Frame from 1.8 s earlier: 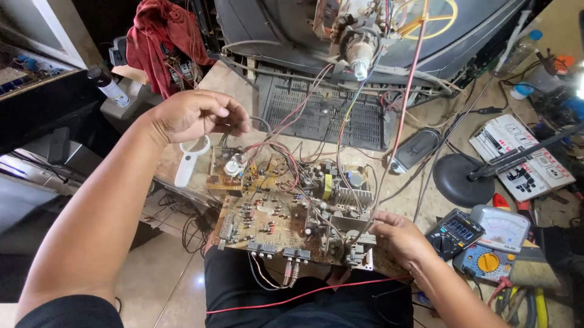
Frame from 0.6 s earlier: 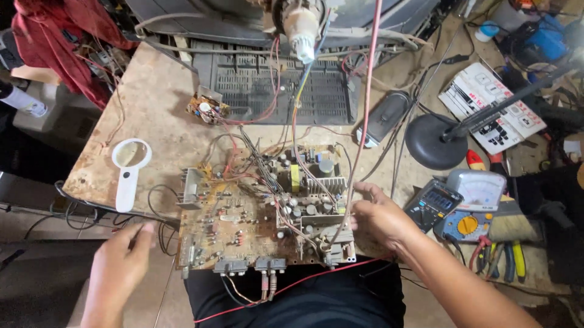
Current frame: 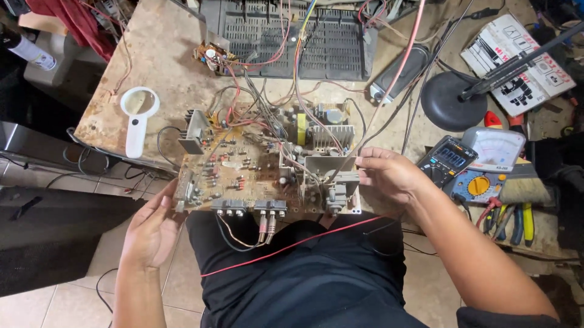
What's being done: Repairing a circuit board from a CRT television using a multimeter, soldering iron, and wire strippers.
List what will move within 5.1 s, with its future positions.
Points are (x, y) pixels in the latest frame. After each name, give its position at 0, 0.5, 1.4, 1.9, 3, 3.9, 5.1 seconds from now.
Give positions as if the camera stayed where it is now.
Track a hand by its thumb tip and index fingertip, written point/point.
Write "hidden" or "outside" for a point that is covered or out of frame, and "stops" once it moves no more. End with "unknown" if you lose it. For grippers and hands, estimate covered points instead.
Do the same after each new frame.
large tan TV main circuit board: (269, 169) (272, 170) (279, 153) (278, 153) (274, 152) (268, 145) (266, 154)
RCA cable with metal plugs: (266, 227) (266, 227) (266, 227) (266, 227) (266, 227) (266, 227) (255, 252)
left hand: (168, 199)/(177, 181) (176, 203)/(182, 182) (193, 180)/(192, 165) (217, 204)/(224, 193) (222, 200)/(222, 202) (208, 197)/(215, 182) (179, 234)/(186, 230)
right hand: (357, 163)/(360, 158) (363, 173)/(361, 169) (366, 152)/(358, 143) (365, 142)/(355, 140) (318, 195)/(308, 183) (235, 204)/(236, 189) (240, 211)/(239, 196)

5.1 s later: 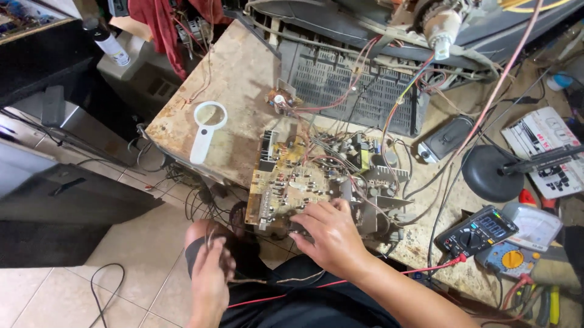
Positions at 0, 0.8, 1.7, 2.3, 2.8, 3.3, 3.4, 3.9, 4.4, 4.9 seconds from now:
small CRT neck board with white socket: (281, 99) (281, 99) (281, 99) (281, 99) (282, 100) (270, 98) (259, 99) (245, 116) (247, 119) (250, 123)
black oval TV speaker: (445, 139) (445, 139) (445, 139) (445, 139) (445, 139) (445, 139) (445, 139) (470, 142) (472, 132) (472, 132)
black power cable: (441, 205) (441, 205) (441, 205) (440, 232) (442, 206) (432, 218) (439, 218) (431, 225) stops
RCA cable with metal plugs: (292, 278) (323, 243) (337, 241) (334, 240) (363, 225) stops
left hand: (218, 244)/(225, 240) (236, 216)/(235, 211) (331, 248)/(334, 248) (321, 252)/(321, 249) (282, 121)/(271, 73) (284, 118)/(263, 73) (278, 114)/(253, 75) (274, 126)/(236, 102) (272, 128)/(235, 104) (275, 133)/(239, 113)
right hand: (291, 234)/(293, 220) (388, 255)/(421, 240) (376, 253)/(411, 228) (435, 255)/(440, 233) (432, 215)/(446, 191) (404, 171)/(416, 153) (406, 163)/(419, 153) (423, 162)/(426, 152) (413, 151)/(412, 144) (412, 142)/(407, 135)

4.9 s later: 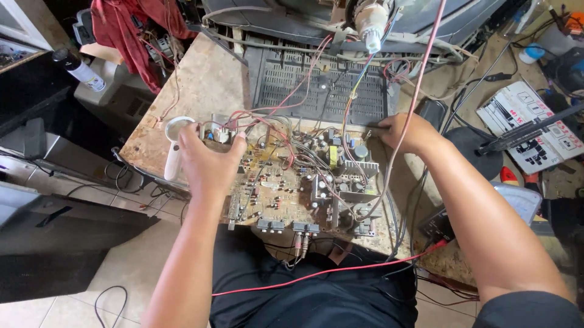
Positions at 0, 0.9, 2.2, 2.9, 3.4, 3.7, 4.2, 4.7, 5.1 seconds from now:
large tan TV main circuit board: (301, 180) (301, 180) (319, 169) (319, 163) (319, 166) (318, 162) (322, 167) (318, 164) (317, 165)
small CRT neck board with white socket: (218, 135) (215, 136) (254, 130) (236, 120) (239, 124) (238, 121) (242, 123) (237, 127) (235, 127)
left hand: (239, 143)/(201, 127) (242, 135)/(195, 127) (242, 109)/(230, 123) (218, 106)/(229, 117) (220, 107)/(226, 115) (222, 99)/(228, 109) (227, 100)/(231, 113) (222, 101)/(220, 115) (220, 99)/(217, 118)
right hand: (384, 134)/(379, 127) (395, 151)/(388, 150) (393, 168)/(402, 170) (390, 163)/(399, 167) (392, 162)/(400, 164) (393, 162)/(401, 164) (397, 162)/(404, 162) (392, 162)/(395, 152) (396, 160)/(395, 153)

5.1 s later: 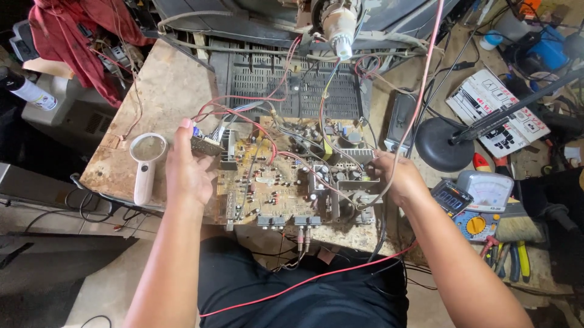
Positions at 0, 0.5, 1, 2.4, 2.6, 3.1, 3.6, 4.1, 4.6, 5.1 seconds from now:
large tan TV main circuit board: (297, 173) (300, 174) (303, 176) (317, 155) (302, 160) stops
small CRT neck board with white socket: (206, 143) (209, 141) (210, 141) (200, 132) (198, 135) (207, 137) (265, 206) (264, 213) stops
tiny orange circuit board on a cable: hidden hidden hidden hidden hidden hidden (220, 135) (223, 132) (226, 128) (229, 125)
left hand: (185, 118)/(185, 135) (187, 117)/(190, 135) (187, 114)/(189, 130) (168, 112)/(189, 135) (164, 115)/(190, 135) (197, 118)/(203, 131) (196, 148)/(197, 134) (216, 138)/(220, 128) (215, 130)/(222, 125) (204, 135)/(221, 131)
right hand: (375, 159)/(374, 151) (374, 158)/(372, 153) (377, 159)/(376, 153) (389, 135)/(377, 134) (386, 142)/(394, 120) (217, 177)/(247, 147) (272, 217)/(282, 224) (276, 222)/(275, 222) (274, 221)/(281, 226) (281, 224)/(286, 230)

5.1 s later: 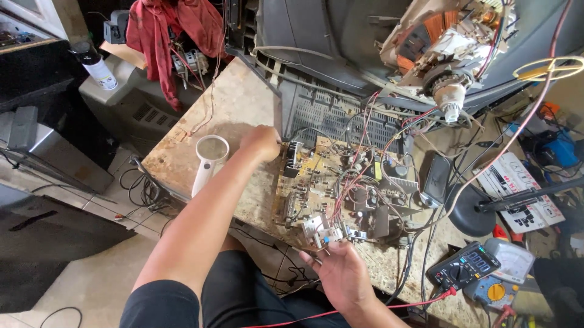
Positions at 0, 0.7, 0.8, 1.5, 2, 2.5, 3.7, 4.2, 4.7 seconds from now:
large tan TV main circuit board: (345, 193) (345, 193) (345, 193) (345, 193) (345, 193) (345, 195) (358, 188) (347, 177) (349, 171)
small CRT neck board with white socket: (321, 232) (319, 231) (318, 231) (294, 208) (288, 183) (275, 170) (275, 184) (275, 166) (284, 160)
tiny orange circuit board on a cable: (281, 144) (279, 108) (280, 107) (282, 112) stops
left hand: (266, 148)/(278, 148) (267, 114)/(279, 100) (267, 123)/(275, 93) (310, 197)/(304, 197) (295, 150)/(298, 165) (282, 138)/(284, 156) (265, 155)/(278, 159) (275, 139)/(283, 148) (292, 131)/(298, 141)
right hand: (331, 247)/(337, 253) (325, 239)/(330, 244) (319, 239)/(329, 245) (307, 252)/(309, 213) (441, 224)/(445, 213) (413, 215)/(408, 209) (423, 209)/(421, 201) (409, 201)/(409, 191) (404, 189)/(407, 183)

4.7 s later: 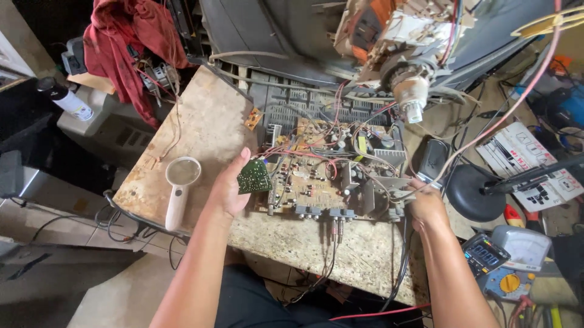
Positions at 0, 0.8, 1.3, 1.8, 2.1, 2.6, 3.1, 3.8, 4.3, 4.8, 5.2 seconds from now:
small CRT neck board with white socket: (253, 176) (292, 238) (309, 242) stops
tiny orange circuit board on a cable: (254, 118) (254, 118) (254, 118) hidden hidden hidden hidden (251, 175) (259, 190) (253, 189) (255, 179)
left hand: (252, 146)/(261, 156) (298, 221)/(290, 218) (273, 199)/(270, 186) (289, 97)/(290, 100) (293, 99)/(294, 100) (289, 85)/(289, 82) (282, 101)/(276, 112) (274, 160)/(270, 167) (265, 174)/(262, 174) (262, 172)/(267, 165) (257, 187)/(258, 165)
right hand: (398, 181)/(401, 173) (434, 238)/(439, 224) (380, 260)/(374, 239) (360, 229)/(355, 222) (357, 221)/(354, 221) (358, 222)/(355, 217) (357, 223)/(354, 218) (356, 217)/(355, 215) (355, 217)/(359, 219) stops

